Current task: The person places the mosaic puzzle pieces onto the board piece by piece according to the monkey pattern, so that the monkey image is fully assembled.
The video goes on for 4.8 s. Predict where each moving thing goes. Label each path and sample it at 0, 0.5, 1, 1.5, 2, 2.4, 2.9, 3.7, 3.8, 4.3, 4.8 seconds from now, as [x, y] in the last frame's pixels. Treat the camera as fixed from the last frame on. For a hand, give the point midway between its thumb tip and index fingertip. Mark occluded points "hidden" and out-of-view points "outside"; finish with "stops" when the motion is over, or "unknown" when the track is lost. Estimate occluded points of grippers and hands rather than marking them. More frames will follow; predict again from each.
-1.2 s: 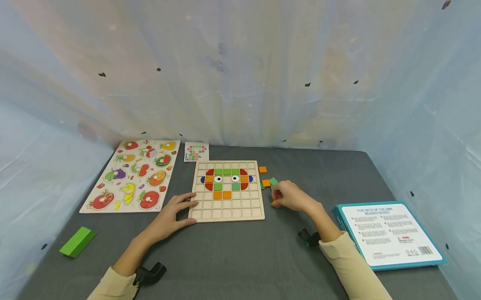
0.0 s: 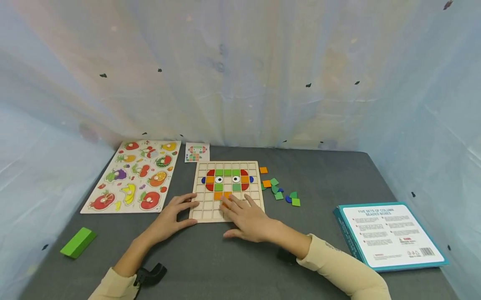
orange square tile: [267, 183] [267, 183] [266, 185] [230, 207] [227, 212] stops
green square tile: [279, 196] [279, 196] [279, 196] [279, 196] [279, 196] [279, 196] [279, 196] [279, 196] [279, 196] [278, 195] [229, 197]
right hand: [218, 219] [222, 226] [262, 186] [228, 205] [225, 222] [223, 233] [237, 203] [280, 190] [278, 193] [273, 198] [227, 195]

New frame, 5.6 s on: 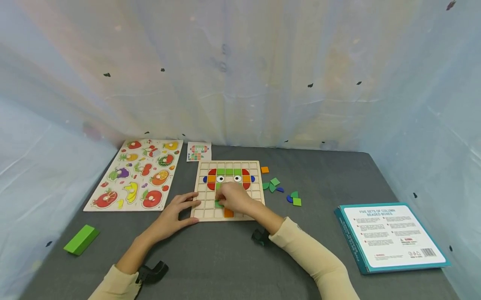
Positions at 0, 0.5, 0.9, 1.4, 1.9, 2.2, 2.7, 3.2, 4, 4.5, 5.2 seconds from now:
green square tile: [275, 182] [275, 182] [275, 182] [275, 180] [219, 209] stops
lime green square tile: [297, 202] [297, 202] [297, 202] [297, 202] [297, 202] [297, 202] [297, 202] [297, 202] [297, 201] [242, 200] [210, 201]
right hand: [213, 203] [259, 180] [272, 182] [270, 179] [216, 208] [213, 212] [214, 214] [253, 192] [293, 203] [238, 197] [204, 199]

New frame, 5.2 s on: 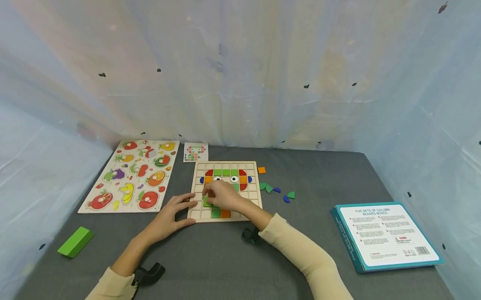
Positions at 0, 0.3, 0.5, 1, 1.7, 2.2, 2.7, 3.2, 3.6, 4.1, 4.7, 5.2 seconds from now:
green quarter-circle tile: [291, 195] [291, 195] [291, 195] [291, 195] [291, 195] [291, 195] [238, 198] [235, 203] stops
right hand: [201, 199] [202, 201] [202, 213] unknown

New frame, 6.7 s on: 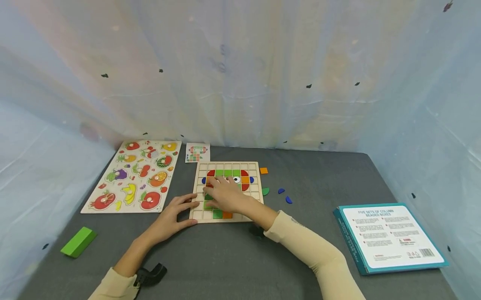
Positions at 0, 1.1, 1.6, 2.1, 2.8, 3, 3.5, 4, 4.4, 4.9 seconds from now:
green quarter-circle tile: [265, 192] [265, 192] [265, 192] [265, 192] [265, 192] [265, 192] [265, 192] [266, 190] [265, 191] [220, 202]
orange square tile: [264, 171] [261, 172] [265, 175] [219, 197] [207, 214] stops
right hand: [201, 198] [250, 176] [260, 175] [215, 197] [205, 232] [203, 234] [208, 227] [256, 192] [261, 196] [215, 203]

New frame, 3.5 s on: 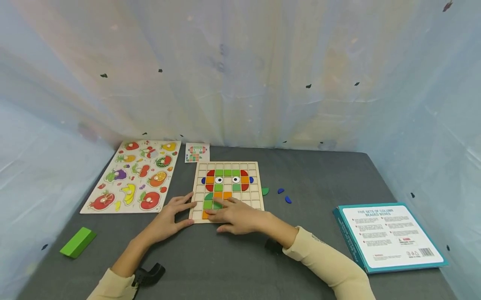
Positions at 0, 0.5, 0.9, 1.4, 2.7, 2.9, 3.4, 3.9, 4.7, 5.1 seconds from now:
green quarter-circle tile: [265, 191] [266, 190] [265, 192] [220, 203] [196, 213] stops
blue semicircle tile: [288, 200] [288, 200] [288, 200] [288, 200] [288, 200] [288, 200] [288, 200] [288, 200] [273, 192] [218, 197]
right hand: [208, 227] [256, 192] [260, 195] [215, 203] [193, 234] [191, 233] [191, 234] [239, 209] [268, 196] [214, 200]

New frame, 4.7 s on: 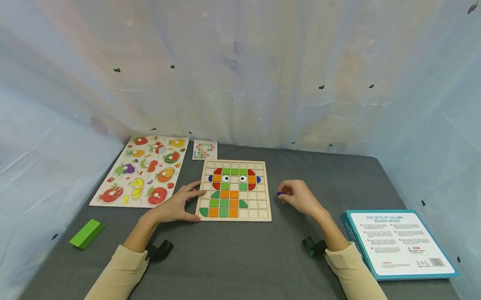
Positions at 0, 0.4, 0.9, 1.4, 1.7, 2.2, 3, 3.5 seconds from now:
blue semicircle tile: [280, 193] [225, 196] [206, 200] [205, 201] stops
blue semicircle tile: [288, 192] [288, 192] [288, 192] [288, 192] [288, 192] [281, 188] [271, 181] hidden
right hand: [275, 197] [221, 199] [199, 199] [203, 213] [202, 213] [272, 188] [265, 182] unknown

